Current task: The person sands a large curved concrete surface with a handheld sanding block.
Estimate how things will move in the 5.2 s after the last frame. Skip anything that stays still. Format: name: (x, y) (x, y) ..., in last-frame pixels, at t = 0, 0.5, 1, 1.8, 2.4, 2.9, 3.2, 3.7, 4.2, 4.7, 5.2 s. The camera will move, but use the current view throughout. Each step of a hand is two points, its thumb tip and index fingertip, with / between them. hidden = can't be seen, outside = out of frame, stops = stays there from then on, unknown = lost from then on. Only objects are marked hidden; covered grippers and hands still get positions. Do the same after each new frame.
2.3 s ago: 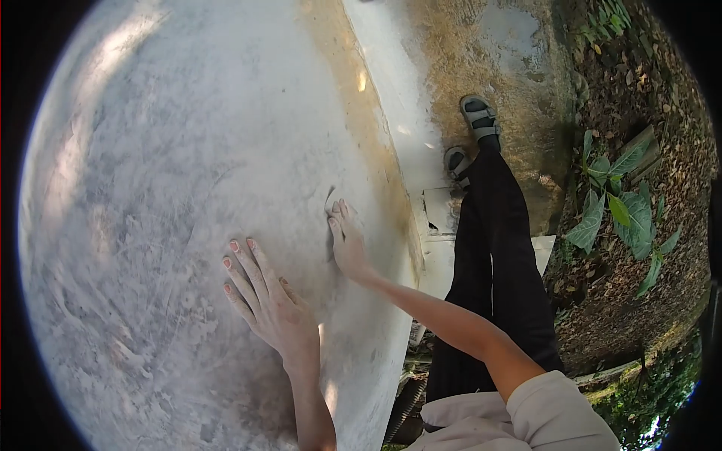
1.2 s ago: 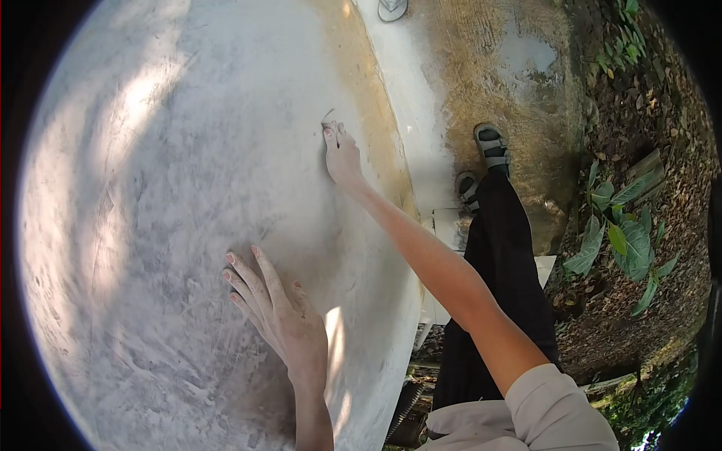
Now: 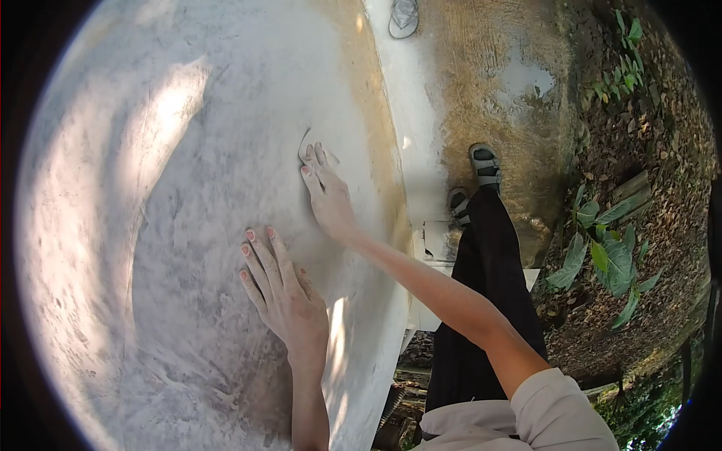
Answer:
dusty folded sandpaper pad: (312, 148) (292, 228) (285, 321) (257, 379) (259, 399) (219, 449) (185, 430) outside outside outside outside
left hand: (296, 274)/(269, 231) (297, 370)/(262, 347) (311, 427)/(281, 420) outside outside outside outside outside outside outside outside
right hand: (308, 170)/(312, 150) (285, 254)/(289, 218) (287, 345)/(285, 310) (254, 396)/(245, 358) (262, 414)/(249, 381) outside/(206, 431) (188, 450)/(168, 407) unknown

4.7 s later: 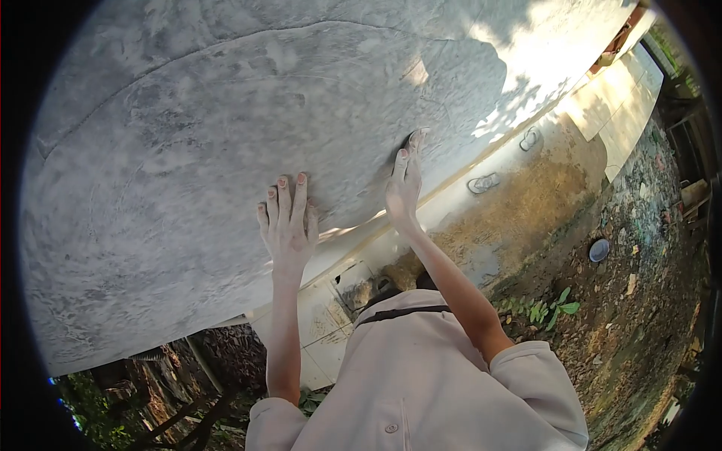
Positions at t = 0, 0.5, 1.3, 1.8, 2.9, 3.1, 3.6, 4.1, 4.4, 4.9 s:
dusty folded sandpaper pad: (413, 142) (373, 169) (273, 218) (281, 227) (323, 200) (393, 143) (436, 123) (422, 132) (390, 109) (333, 20)
left hand: (308, 205)/(298, 176) (271, 238)/(240, 223) (202, 284)/(163, 283) (207, 284)/(170, 283) unknown
right hand: (408, 146)/(421, 130) (359, 175)/(383, 155) (257, 231)/(281, 195) (266, 236)/(288, 207) (313, 208)/(337, 179) (382, 143)/(412, 121) (427, 120)/(446, 105) (410, 130)/(437, 110) (383, 125)/(401, 87) (334, 36)/outside

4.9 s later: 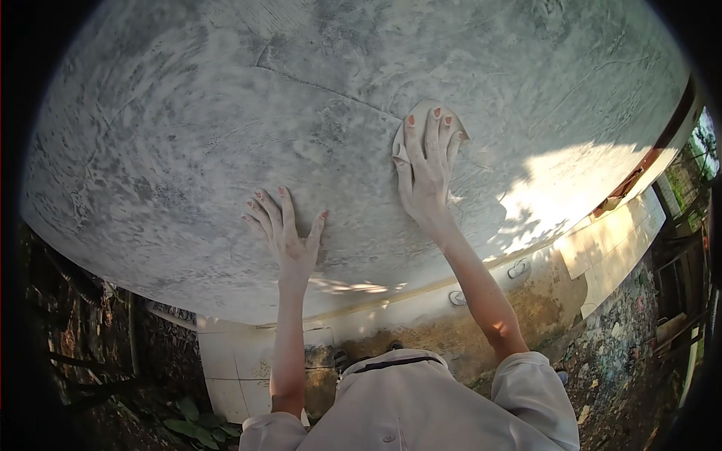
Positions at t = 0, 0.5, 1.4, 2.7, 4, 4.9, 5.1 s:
dusty folded sandpaper pad: (430, 133) (391, 147) (405, 131) (316, 174) (267, 241) (306, 243) (349, 220)
right hand: (425, 142)/(445, 110) (391, 157)/(387, 124) (370, 141)/(400, 107) (288, 183)/(315, 150) (252, 249)/(266, 226) (282, 247)/(315, 231) (326, 220)/(365, 205)

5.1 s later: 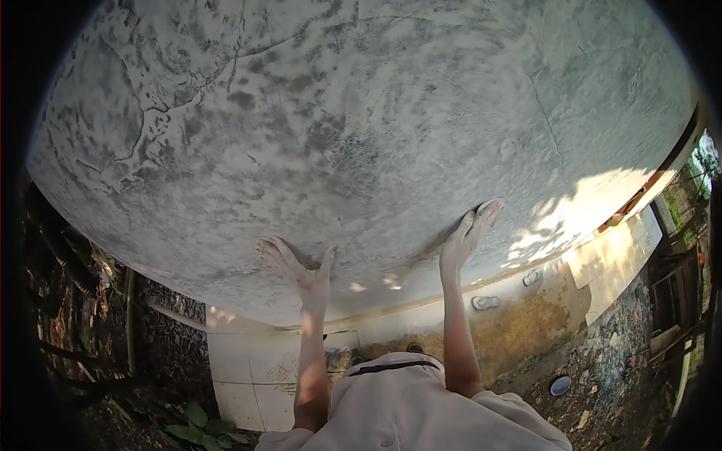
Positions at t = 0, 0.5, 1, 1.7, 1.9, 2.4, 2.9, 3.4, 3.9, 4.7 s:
dusty folded sandpaper pad: (487, 213) (526, 195) (546, 183) (498, 202) (555, 171) (556, 160) (456, 185) (455, 192) (262, 223) (272, 248)
right hand: (470, 211)/(498, 202) (513, 197)/(531, 186) (521, 185)/(539, 171) (479, 214)/(496, 190) (540, 175)/(550, 159) (541, 169)/(552, 149) (452, 223)/(443, 198) (489, 207)/(489, 183) (494, 186)/(488, 164) (433, 182)/(455, 150)

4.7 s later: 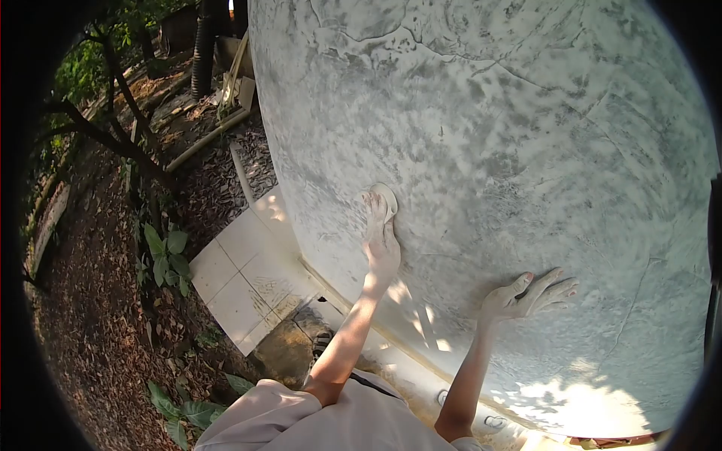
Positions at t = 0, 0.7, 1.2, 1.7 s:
dusty folded sandpaper pad: (381, 203) (312, 193) (315, 199) (323, 203)
left hand: (385, 213)/(376, 190) (321, 200)/(318, 197) (323, 210)/(321, 207) (332, 213)/(328, 208)
right hand: (530, 273)/(562, 266) (500, 252)/(538, 252) (485, 243)/(521, 240) (481, 242)/(516, 236)

